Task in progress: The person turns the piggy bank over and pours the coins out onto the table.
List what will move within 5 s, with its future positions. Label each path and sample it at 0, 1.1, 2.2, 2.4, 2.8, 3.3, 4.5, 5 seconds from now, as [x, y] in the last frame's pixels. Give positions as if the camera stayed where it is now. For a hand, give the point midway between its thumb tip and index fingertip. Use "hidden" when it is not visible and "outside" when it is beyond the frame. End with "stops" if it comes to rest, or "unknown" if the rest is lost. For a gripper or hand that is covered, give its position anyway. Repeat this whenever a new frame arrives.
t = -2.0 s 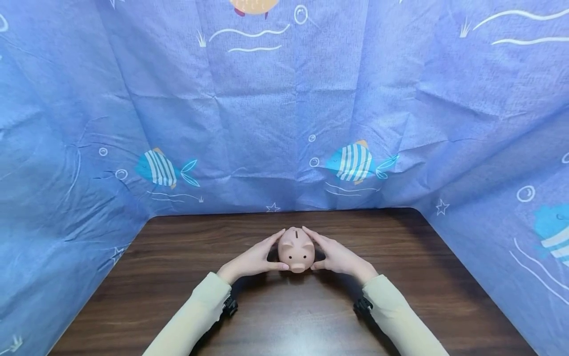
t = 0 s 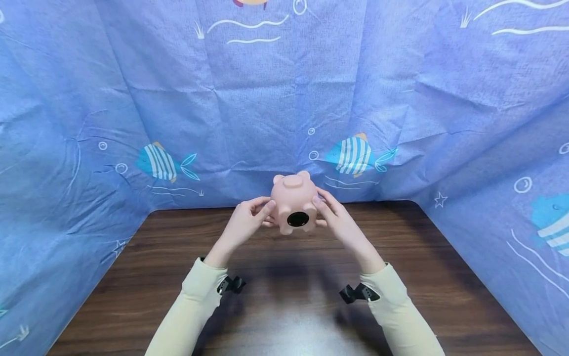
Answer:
pink piggy bank: [294, 202] [292, 208] [289, 209] [290, 210] [291, 210] [290, 209] [286, 209] [275, 197]
black round plug: [298, 219] [297, 216] [294, 218] [295, 219] [296, 220] [294, 219] [290, 218] [284, 205]
left hand: [277, 203] [280, 208] [279, 212] [279, 212] [280, 213] [280, 213] [275, 212] [264, 202]
right hand: [313, 193] [311, 197] [298, 221] [298, 221] [299, 223] [297, 222] [293, 221] [286, 209]

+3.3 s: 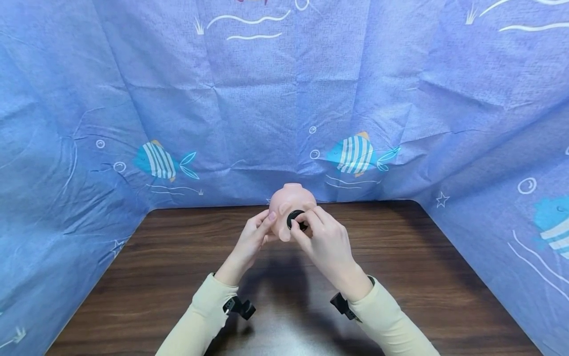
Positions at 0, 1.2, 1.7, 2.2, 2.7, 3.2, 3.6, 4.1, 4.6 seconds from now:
pink piggy bank: [292, 210] [288, 209] [276, 197] stops
black round plug: [296, 220] [291, 219] [286, 206] stops
left hand: [281, 213] [276, 212] [265, 202] stops
right hand: [298, 223] [295, 222] [287, 209] stops

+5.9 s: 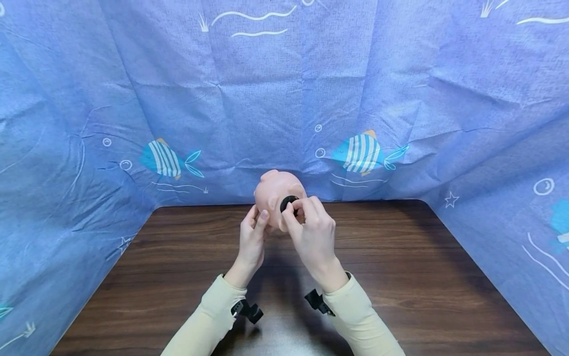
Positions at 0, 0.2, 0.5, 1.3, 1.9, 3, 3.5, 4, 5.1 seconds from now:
pink piggy bank: [279, 199] [279, 199] [278, 199] [275, 202] [275, 209] [281, 214] [282, 215] [283, 215] [287, 219]
black round plug: [289, 204] [287, 204] [287, 205] [337, 189] [383, 192] hidden [389, 235] stops
right hand: [291, 208] [290, 208] [292, 208] [340, 191] [387, 193] [390, 233] [393, 238] [392, 230] [333, 230]

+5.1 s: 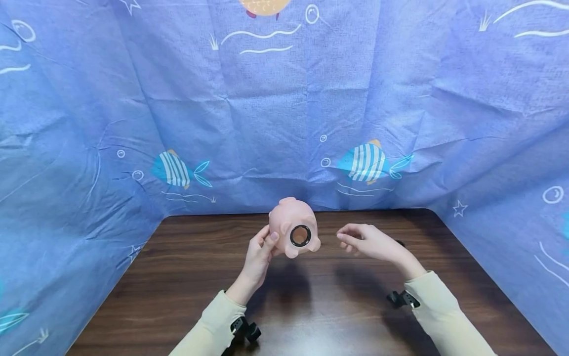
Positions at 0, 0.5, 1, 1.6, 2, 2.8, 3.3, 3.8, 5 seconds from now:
pink piggy bank: [293, 226] [298, 230] [303, 235] [301, 226] [300, 221] [301, 230] [297, 244] [301, 223] [302, 237]
left hand: [281, 229] [286, 232] [289, 234] [285, 228] [284, 223] [291, 232] [291, 228] stops
right hand: [339, 238] [322, 245] [321, 239] [316, 231] [312, 230] [313, 233] [307, 235] [309, 223] [307, 225]

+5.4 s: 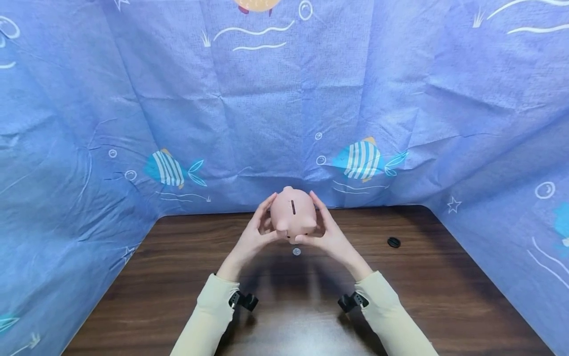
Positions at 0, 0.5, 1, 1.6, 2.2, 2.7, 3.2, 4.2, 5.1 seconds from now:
pink piggy bank: [293, 215] [296, 236] [298, 235] [305, 217] [312, 246] [310, 231] [310, 245] [312, 237] [322, 239]
left hand: [281, 213] [285, 224] [289, 227] [291, 217] [300, 237] [299, 226] [298, 236] [300, 228] [309, 229]
right hand: [304, 216] [302, 227] [306, 229] [314, 223] [316, 238] [317, 230] [315, 237] [319, 230] [327, 230]

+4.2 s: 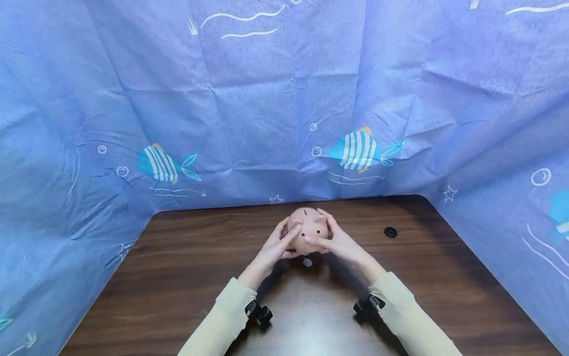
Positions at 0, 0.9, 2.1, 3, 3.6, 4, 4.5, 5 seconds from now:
pink piggy bank: [308, 230] [318, 232] [315, 215] [314, 213] [315, 216] [317, 223] [320, 208] [319, 231]
left hand: [296, 222] [305, 222] [300, 214] [300, 212] [302, 206] [307, 215] [308, 206] [307, 221]
right hand: [315, 223] [324, 222] [322, 223] [321, 221] [323, 209] [326, 219] [329, 210] [326, 223]

